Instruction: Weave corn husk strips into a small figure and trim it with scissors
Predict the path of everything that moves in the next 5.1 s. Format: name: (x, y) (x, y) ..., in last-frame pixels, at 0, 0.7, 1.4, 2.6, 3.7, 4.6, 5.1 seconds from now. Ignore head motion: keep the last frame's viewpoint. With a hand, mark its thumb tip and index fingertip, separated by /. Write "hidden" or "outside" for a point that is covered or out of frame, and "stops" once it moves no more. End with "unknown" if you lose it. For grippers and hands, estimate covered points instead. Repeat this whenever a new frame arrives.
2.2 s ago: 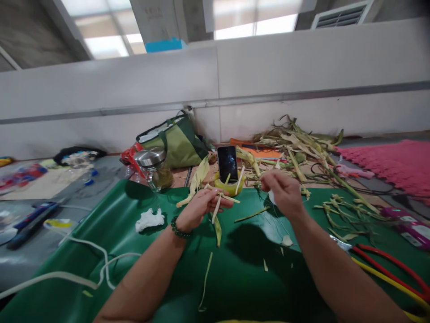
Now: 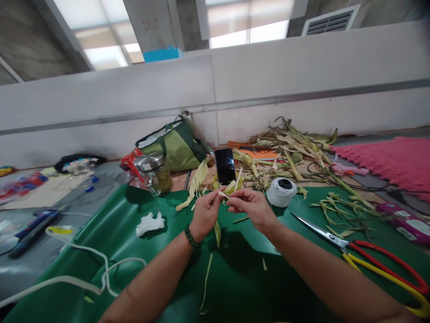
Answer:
small woven corn husk figure: (224, 195) (228, 196) (228, 199) (231, 202) (229, 198) (230, 200) (228, 204)
left hand: (222, 193)/(226, 188) (230, 198)/(233, 191) (234, 200)/(237, 196) (234, 205)/(236, 204) (230, 197)/(233, 198) (234, 199)/(226, 201) (234, 204)/(223, 203)
right hand: (227, 199)/(229, 198) (226, 201)/(240, 201) (225, 209)/(227, 216) (231, 207)/(229, 213) (233, 199)/(236, 204) (233, 196)/(234, 194) (229, 204)/(233, 209)

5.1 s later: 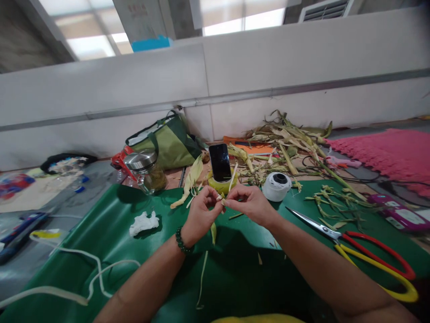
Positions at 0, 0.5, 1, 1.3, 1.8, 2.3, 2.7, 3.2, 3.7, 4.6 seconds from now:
left hand: (228, 202)/(217, 201) (227, 205)/(221, 202) (226, 207)/(222, 200) (230, 203)/(224, 198) (232, 211)/(227, 186) (232, 214)/(231, 192) (241, 217)/(235, 212) (233, 204)/(224, 206) (230, 214)/(225, 203) (235, 206)/(231, 211)
right hand: (223, 201)/(227, 206) (228, 199)/(227, 205) (229, 200)/(226, 203) (225, 196)/(228, 190) (223, 205)/(230, 207) (229, 210)/(233, 212) (226, 198)/(228, 203) (227, 205)/(235, 214) (230, 203)/(239, 210) (226, 202)/(231, 206)

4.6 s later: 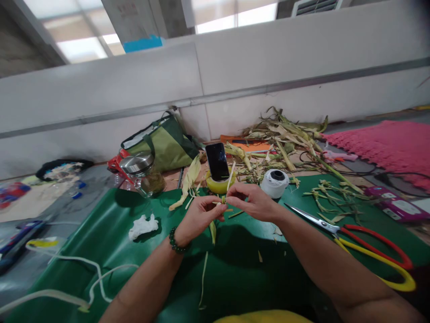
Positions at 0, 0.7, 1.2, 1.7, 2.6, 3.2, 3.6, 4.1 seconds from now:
small woven corn husk figure: (222, 202) (223, 205) (222, 203) (220, 209) (229, 211) (219, 194) stops
left hand: (232, 206)/(229, 211) (231, 204)/(227, 212) (226, 211)/(222, 214) (226, 216)/(228, 224) (241, 217)/(237, 221) (223, 193)/(219, 194) (221, 193)/(221, 194) (223, 201)/(221, 189)
right hand: (224, 202)/(229, 206) (227, 197)/(237, 209) (226, 204)/(227, 206) (220, 208)/(224, 213) (227, 198)/(227, 202) (226, 200)/(237, 209) (213, 206)/(219, 221) (224, 191)/(236, 204)

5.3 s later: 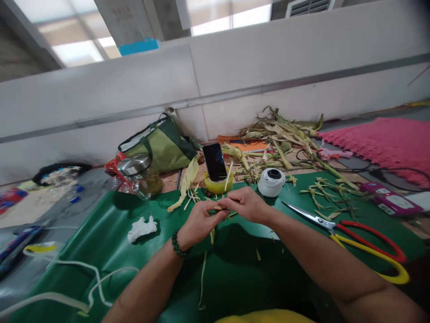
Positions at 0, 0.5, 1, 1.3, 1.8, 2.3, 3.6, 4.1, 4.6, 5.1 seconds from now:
small woven corn husk figure: (220, 207) (218, 199) (218, 197) (221, 202) (217, 207) (217, 204) (215, 223) (210, 199) (211, 204) (217, 188)
left hand: (230, 212)/(230, 217) (216, 196)/(218, 190) (223, 199)/(224, 196) (228, 204)/(227, 212) (221, 198)/(223, 211) (228, 212)/(224, 219) (219, 220)/(217, 233) (212, 196)/(216, 200) (208, 197)/(212, 202) (222, 200)/(224, 194)
right hand: (219, 199)/(237, 209) (224, 193)/(237, 205) (221, 200)/(226, 209) (220, 202)/(236, 211) (220, 197)/(235, 211) (220, 201)/(236, 212) (220, 225)/(234, 232) (222, 197)/(224, 202) (216, 207)/(219, 214) (219, 192)/(225, 205)

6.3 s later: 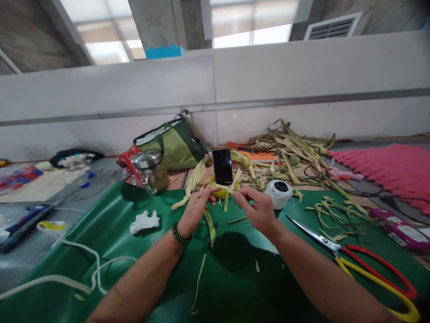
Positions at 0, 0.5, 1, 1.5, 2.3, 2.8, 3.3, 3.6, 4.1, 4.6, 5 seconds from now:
small woven corn husk figure: (228, 190) (220, 201) (222, 205) (224, 206) (225, 190) (220, 197) (221, 201) (223, 212) (227, 203) (224, 221) (226, 221)
left hand: (215, 186)/(222, 196) (223, 194)/(221, 208) (229, 199)/(223, 211) (228, 204)/(225, 208) (203, 184)/(226, 188) (222, 196)/(225, 197) (230, 207)/(232, 212) (231, 212)/(229, 217) (228, 209)/(231, 203) (233, 217)/(230, 224) (235, 217)/(235, 224)
right hand: (234, 192)/(234, 201) (223, 208)/(221, 212) (224, 213)/(234, 225) (223, 209)/(237, 219) (235, 189)/(232, 204) (225, 200)/(228, 214) (224, 201)/(236, 216) (225, 204)/(237, 218) (229, 193)/(238, 207) (226, 200)/(234, 209) (223, 204)/(236, 218)

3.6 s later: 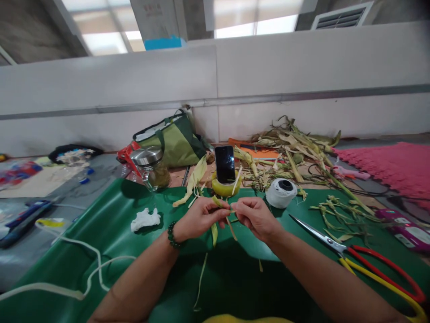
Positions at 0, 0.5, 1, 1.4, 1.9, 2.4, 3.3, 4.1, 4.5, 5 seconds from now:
small woven corn husk figure: (226, 212) (230, 202) (227, 221) (229, 221) (230, 217) (233, 188) (222, 204) (226, 197) (228, 201) (222, 195)
left hand: (235, 212)/(233, 217) (231, 209)/(234, 202) (236, 216)/(233, 223) (238, 217)/(238, 224) (237, 215)/(234, 224) (209, 180)/(226, 186) (228, 193)/(223, 208) (224, 196)/(225, 202) (225, 205)/(232, 196) (222, 194)/(227, 186)
right hand: (228, 203)/(240, 218) (233, 192)/(242, 207) (229, 200)/(238, 208) (226, 203)/(238, 218) (231, 194)/(244, 214) (244, 179)/(242, 194) (224, 211)/(236, 226) (236, 195)/(234, 188) (235, 201)/(231, 203) (229, 203)/(224, 204)

